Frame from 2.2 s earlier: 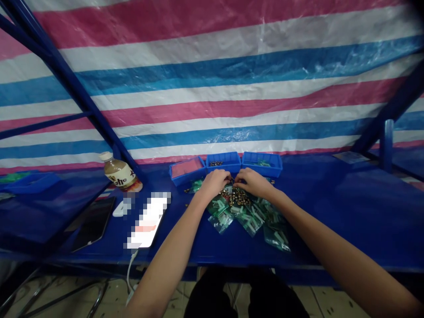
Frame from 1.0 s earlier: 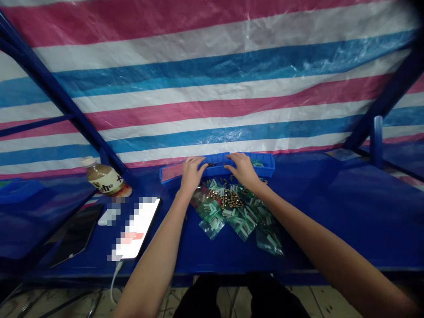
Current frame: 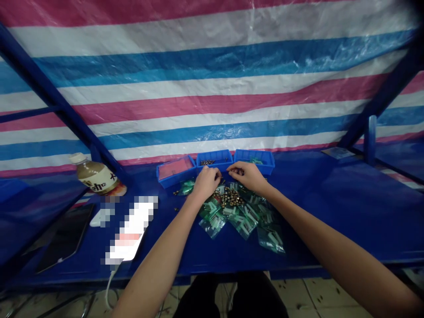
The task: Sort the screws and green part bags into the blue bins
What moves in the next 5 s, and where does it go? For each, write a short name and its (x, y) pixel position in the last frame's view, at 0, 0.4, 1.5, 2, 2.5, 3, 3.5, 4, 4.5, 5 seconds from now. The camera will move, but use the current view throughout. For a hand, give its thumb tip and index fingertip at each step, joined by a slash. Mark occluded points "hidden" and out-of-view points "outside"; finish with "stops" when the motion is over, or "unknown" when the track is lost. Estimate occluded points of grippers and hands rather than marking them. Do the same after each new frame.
small brass screw: hidden hidden (227, 187) (229, 174) (226, 169) (227, 161) hidden hidden hidden hidden
small brass screw: hidden hidden hidden hidden hidden hidden (224, 189) (221, 176) hidden hidden
left hand: (220, 179)/(221, 179) (221, 179)/(222, 180) (215, 165)/(216, 164) (222, 165)/(224, 169) (228, 170)/(227, 173) (208, 165)/(209, 164) (206, 169)/(208, 166) (201, 170)/(209, 167) (194, 166)/(201, 160) (199, 166)/(205, 162)
right hand: (230, 173)/(227, 172) (231, 175)/(229, 173) (228, 188)/(228, 189) (230, 177)/(229, 179) (228, 170)/(227, 170) (229, 164)/(225, 162) (225, 190)/(226, 191) (222, 175)/(222, 178) (222, 168)/(220, 163) (226, 180)/(225, 182)

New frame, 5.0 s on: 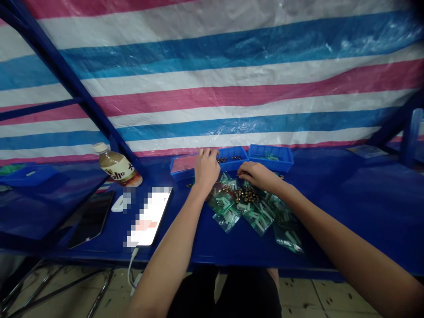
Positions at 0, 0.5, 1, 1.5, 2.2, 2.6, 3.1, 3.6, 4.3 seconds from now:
small brass screw: hidden hidden (193, 210) (193, 210) (193, 210) (193, 210) (193, 210) (186, 200) (198, 172)
left hand: (213, 160)/(220, 155) (205, 158)/(211, 153) (199, 156)/(204, 151) (196, 154)/(201, 149) (187, 152)/(192, 145) (182, 152)/(186, 145) (180, 151)/(183, 145) stops
right hand: (240, 175)/(238, 177) (236, 157)/(232, 153) (217, 183)/(216, 184) (219, 175)/(216, 171) (210, 176)/(211, 171) (197, 208)/(195, 207) (207, 171)/(205, 167) (193, 200)/(191, 199) (205, 175)/(204, 178)

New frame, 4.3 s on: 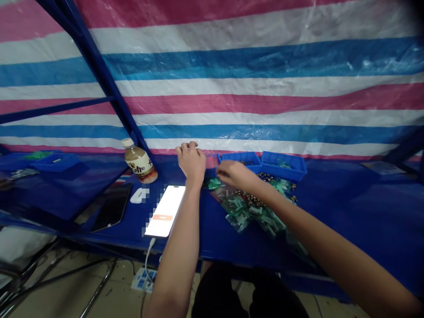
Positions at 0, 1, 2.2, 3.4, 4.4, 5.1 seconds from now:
small brass screw: hidden hidden hidden hidden (263, 196) (252, 157)
left hand: (195, 151)/(198, 146) (193, 144)/(196, 140) (248, 166)/(241, 172) (237, 157)/(233, 161) (235, 156)/(232, 161) (232, 155)/(230, 158)
right hand: (220, 176)/(218, 179) (202, 177)/(196, 178) (253, 190)/(253, 192) (261, 193)/(261, 194) (267, 196)/(265, 199) (255, 155)/(252, 154)

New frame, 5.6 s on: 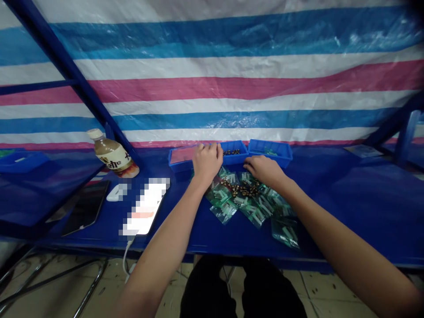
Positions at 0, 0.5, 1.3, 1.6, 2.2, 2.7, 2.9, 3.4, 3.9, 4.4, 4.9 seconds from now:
small brass screw: hidden hidden hidden (247, 166) (237, 164) hidden hidden hidden hidden hidden hidden
small brass screw: hidden hidden hidden hidden hidden hidden hidden (251, 166) (234, 164) hidden hidden
right hand: (246, 166)/(247, 166) (245, 168)/(243, 168) (249, 157)/(244, 154) (247, 167)/(247, 167) (241, 167)/(237, 167) (244, 147)/(241, 141) (256, 148)/(251, 145) (252, 168)/(254, 168) (236, 164)/(236, 166) (224, 180)/(221, 179) (228, 181)/(226, 182)

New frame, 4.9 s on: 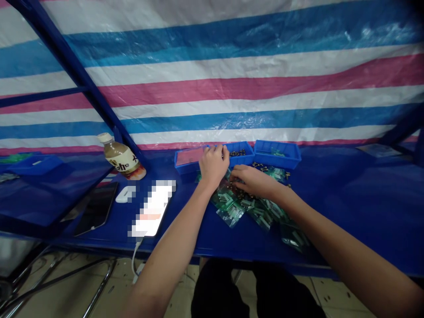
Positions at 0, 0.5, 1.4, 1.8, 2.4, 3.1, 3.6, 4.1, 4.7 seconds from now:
small brass screw: (231, 179) (229, 171) (229, 168) hidden hidden hidden hidden hidden hidden
small brass screw: hidden hidden hidden (232, 177) (236, 166) hidden hidden hidden hidden
right hand: (235, 182)/(233, 184) (233, 172)/(228, 169) (232, 167)/(229, 165) (233, 178)/(232, 177) (238, 169)/(235, 165) (247, 176)/(242, 177) (246, 189)/(247, 188) (248, 184)/(247, 185) (249, 152)/(244, 145)

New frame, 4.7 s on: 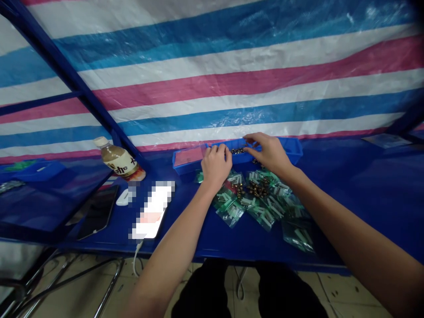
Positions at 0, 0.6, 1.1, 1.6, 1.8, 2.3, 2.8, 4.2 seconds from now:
small brass screw: hidden hidden (240, 182) (243, 149) hidden hidden hidden hidden
small brass screw: hidden hidden hidden hidden hidden (233, 185) (234, 171) (225, 175)
right hand: (247, 150)/(242, 142) (242, 185)/(240, 186) (243, 181)/(242, 184) (243, 153)/(242, 149) (244, 154)/(243, 144) (238, 186)/(234, 190) (237, 171)/(234, 175) (233, 175)/(225, 178)

